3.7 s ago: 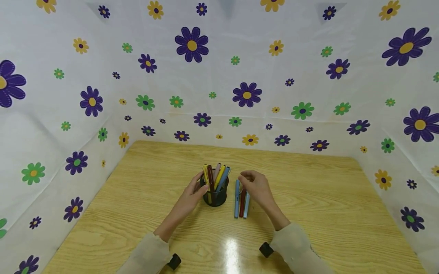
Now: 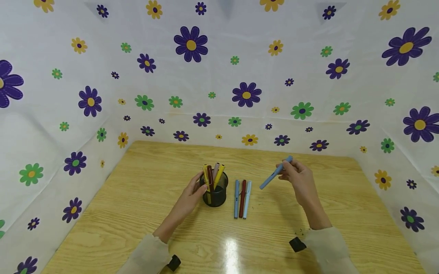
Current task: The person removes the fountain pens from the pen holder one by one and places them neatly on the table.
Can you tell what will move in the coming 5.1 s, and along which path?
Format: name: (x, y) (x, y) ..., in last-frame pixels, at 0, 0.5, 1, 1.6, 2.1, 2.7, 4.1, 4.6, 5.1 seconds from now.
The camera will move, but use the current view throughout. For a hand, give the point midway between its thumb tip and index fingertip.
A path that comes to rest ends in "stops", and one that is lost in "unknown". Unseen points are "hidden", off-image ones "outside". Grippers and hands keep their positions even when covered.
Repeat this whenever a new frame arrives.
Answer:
blue fountain pen: (276, 173) (277, 176) (278, 181) (270, 190) (267, 193) (264, 198) (251, 201) stops
right hand: (281, 161) (282, 165) (280, 169) (271, 176) (268, 180) (264, 184) (256, 186) (250, 179) (235, 173)

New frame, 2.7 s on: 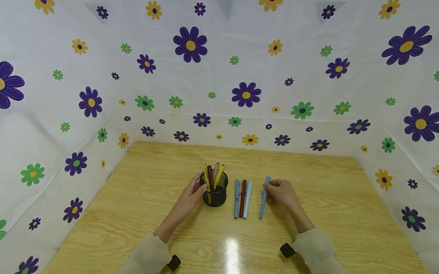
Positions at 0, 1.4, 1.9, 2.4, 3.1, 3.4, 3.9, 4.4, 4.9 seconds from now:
blue fountain pen: (264, 198) (251, 201) stops
yellow fountain pen: (218, 178) (218, 178) (218, 178) (218, 178) (218, 178) (218, 178) (227, 173) (248, 163) (271, 162)
right hand: (264, 184) (256, 186) (250, 179) (235, 173) (219, 172) (219, 173) (232, 163) (255, 156) (277, 154)

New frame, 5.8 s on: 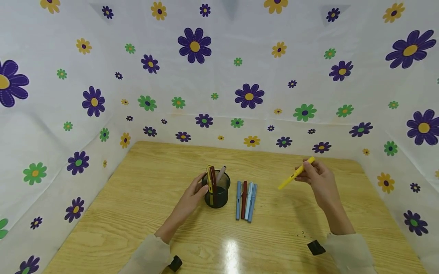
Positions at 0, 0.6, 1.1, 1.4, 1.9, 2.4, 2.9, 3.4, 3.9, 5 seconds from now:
yellow fountain pen: (296, 174) (292, 181) (287, 188) (284, 192) (273, 199) (265, 202) (260, 204) stops
right hand: (300, 162) (294, 168) (287, 172) (283, 177) (272, 184) (264, 188) (260, 191) (259, 192) (261, 183) (225, 170)

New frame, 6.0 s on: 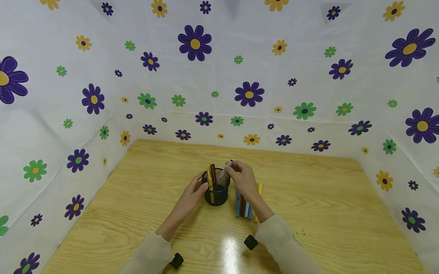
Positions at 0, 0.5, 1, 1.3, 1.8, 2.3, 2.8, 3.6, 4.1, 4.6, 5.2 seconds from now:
pale pink fountain pen: (224, 174) (233, 171) (247, 169) (266, 170) (285, 178) (292, 184) (288, 191) (282, 199) (278, 201) (276, 202) (270, 203)
right hand: (226, 166) (239, 162) (257, 163) (273, 162) (290, 167) (293, 172) (290, 177) (281, 183) (278, 185) (275, 186) (269, 188)

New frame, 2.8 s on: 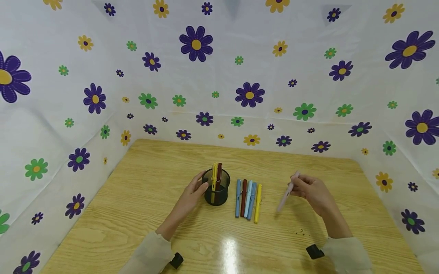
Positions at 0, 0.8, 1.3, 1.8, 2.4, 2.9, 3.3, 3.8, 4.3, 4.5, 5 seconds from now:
pale pink fountain pen: (287, 192) (282, 200) (278, 201) (276, 203) (270, 203) (265, 205) stops
right hand: (290, 177) (281, 183) (277, 185) (275, 187) (268, 189) (267, 189) (267, 188) (265, 182) (252, 176) (245, 174) (231, 169)

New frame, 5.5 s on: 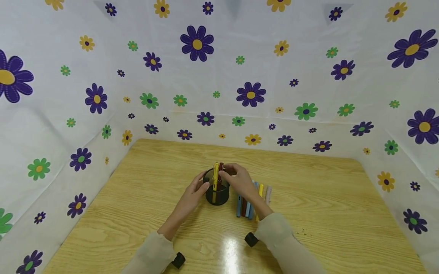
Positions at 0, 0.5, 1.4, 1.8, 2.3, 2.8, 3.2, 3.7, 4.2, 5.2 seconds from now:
dark red fountain pen: (220, 178) (220, 177) (243, 166) (252, 169) (267, 180) (280, 187) (282, 191) (282, 195) (281, 197) (276, 204)
right hand: (223, 168) (218, 169) (249, 158) (258, 159) (269, 167) (280, 173) (281, 176) (280, 180) (280, 183) (274, 191)

